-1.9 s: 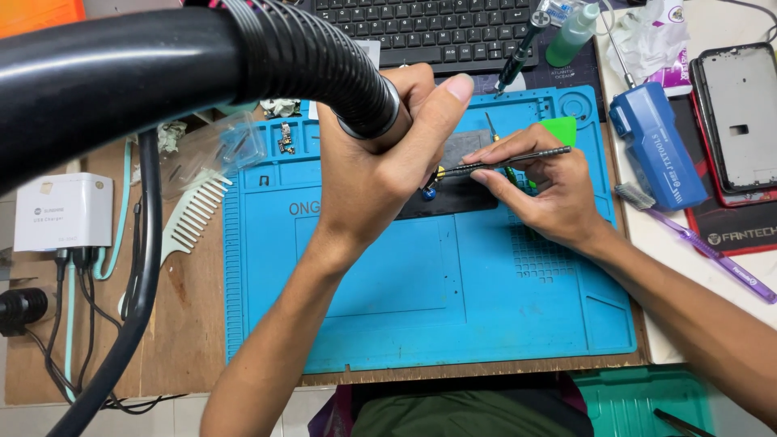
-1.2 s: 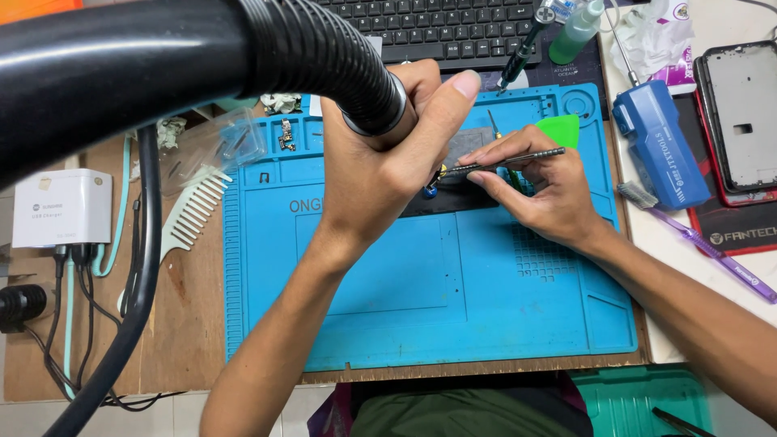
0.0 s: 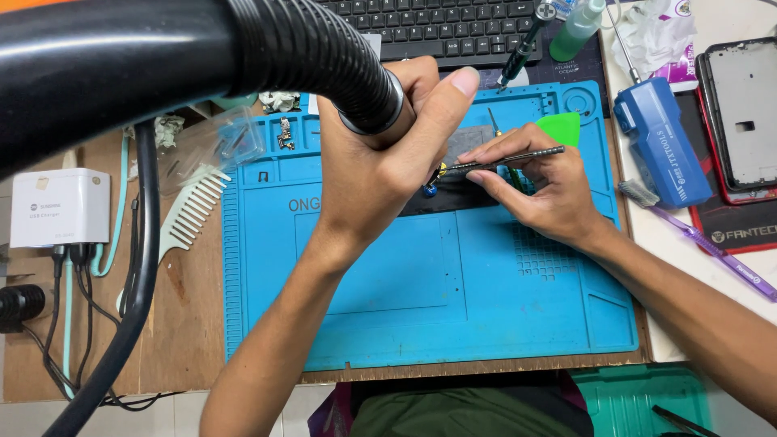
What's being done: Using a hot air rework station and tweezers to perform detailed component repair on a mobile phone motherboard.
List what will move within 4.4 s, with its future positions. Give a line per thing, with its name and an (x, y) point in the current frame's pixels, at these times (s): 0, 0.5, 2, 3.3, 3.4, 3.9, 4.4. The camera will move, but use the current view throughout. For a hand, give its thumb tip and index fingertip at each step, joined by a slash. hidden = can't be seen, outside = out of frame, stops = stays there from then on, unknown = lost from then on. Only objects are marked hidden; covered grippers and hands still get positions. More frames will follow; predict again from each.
black hot air gun handpiece with hose: (380, 114) (385, 118) (348, 111) (354, 115) (355, 114) (360, 119) (367, 119)
left hand: (471, 75)/(401, 148) (472, 80)/(403, 151) (439, 69)/(383, 150) (446, 72)/(388, 152) (445, 74)/(388, 152) (449, 77)/(393, 154) (456, 77)/(395, 152)

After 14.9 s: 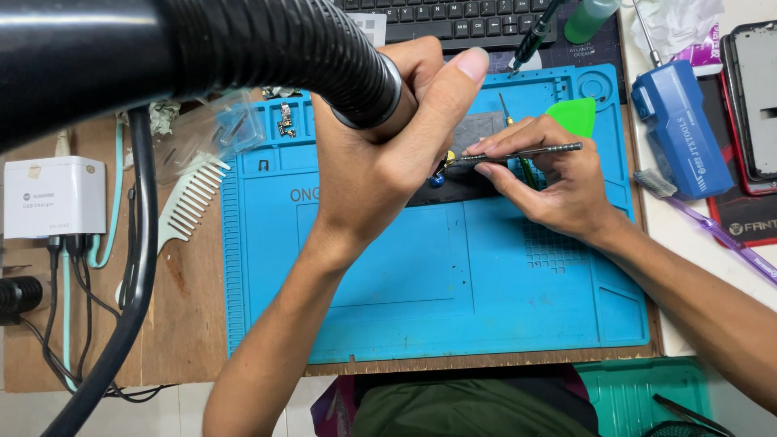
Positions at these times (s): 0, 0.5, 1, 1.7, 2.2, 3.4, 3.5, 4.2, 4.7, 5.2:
black hot air gun handpiece with hose: (382, 110) (382, 110) (384, 111) (384, 111) (383, 112) (384, 112) (384, 112) (386, 114) (384, 113) (284, 111)
dark metal tweezers: (517, 154) (517, 154) (517, 153) (518, 153) (517, 154) (518, 153) (518, 154) (518, 153) (519, 152) (545, 134)
left hand: (480, 60)/(400, 140) (477, 61)/(402, 141) (479, 60)/(400, 139) (479, 61)/(400, 140) (480, 60)/(400, 140) (479, 61)/(400, 140) (479, 61)/(400, 140) (479, 64)/(396, 138) (477, 61)/(398, 140) (379, 57)/(324, 146)
right hand: (483, 167)/(492, 155) (483, 166)/(492, 154) (484, 167)/(493, 155) (482, 166)/(494, 155) (482, 168)/(494, 154) (483, 168)/(493, 155) (484, 168)/(493, 156) (484, 168)/(494, 154) (484, 166)/(496, 152) (513, 143)/(533, 128)

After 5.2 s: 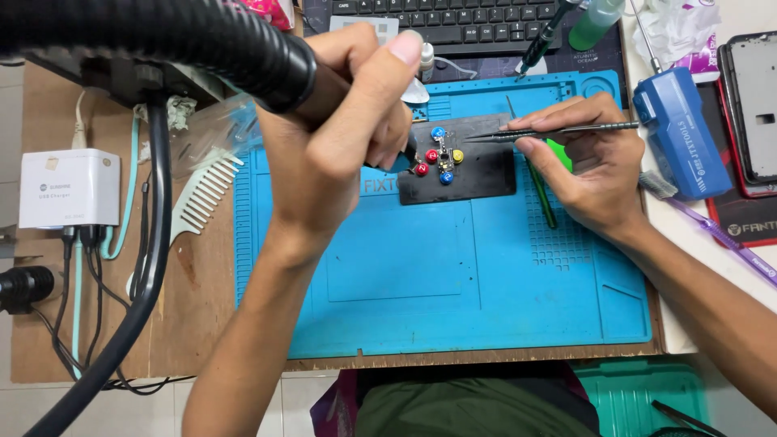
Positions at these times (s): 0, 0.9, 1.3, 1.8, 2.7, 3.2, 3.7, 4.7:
black hot air gun handpiece with hose: (322, 95) (107, 108) (116, 113) (125, 113) (124, 116) (117, 118) stops
dark metal tweezers: (552, 132) (398, 87) (364, 80) (358, 89) (360, 83) stops
left hand: (413, 46)/(356, 129) (147, 36)/(171, 117) (146, 44)/(176, 117) (159, 46)/(180, 119) (158, 49)/(180, 122) (151, 52)/(177, 122) stops
right hand: (521, 141)/(542, 127) (377, 107)/(381, 90) (343, 97)/(349, 84) (336, 103)/(341, 94) (340, 97)/(344, 87) stops

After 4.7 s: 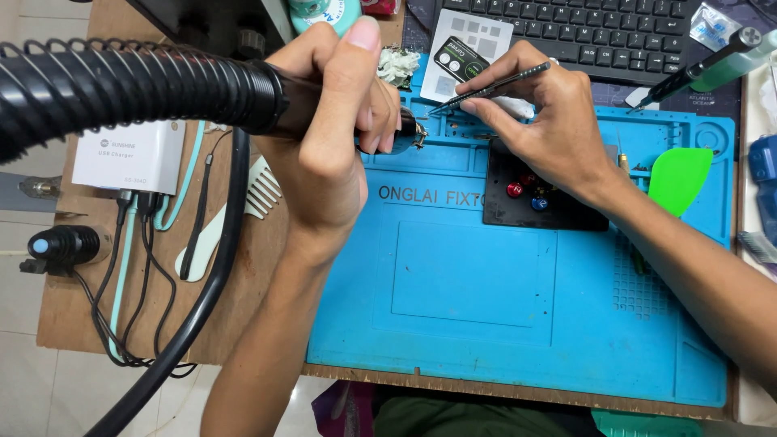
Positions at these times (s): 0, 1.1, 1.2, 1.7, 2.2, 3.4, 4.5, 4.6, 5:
black hot air gun handpiece with hose: (297, 107) (298, 108) (299, 108) (287, 112) (301, 104) (708, 127) (722, 134) stops
dark metal tweezers: (490, 87) (488, 88) (488, 88) (488, 89) (497, 92) (668, 193) (654, 193) stops
left hand: (368, 32)/(348, 121) (369, 35)/(349, 119) (370, 35)/(351, 120) (352, 31)/(348, 116) (373, 32)/(349, 116) outside/(694, 153) outside/(706, 155) outside/(701, 154) outside/(703, 158)
right hand: (462, 101)/(473, 91) (460, 99)/(468, 89) (459, 99)/(467, 89) (460, 99)/(468, 89) (467, 103)/(476, 92) (625, 200)/(649, 185) (612, 202)/(629, 186) stops

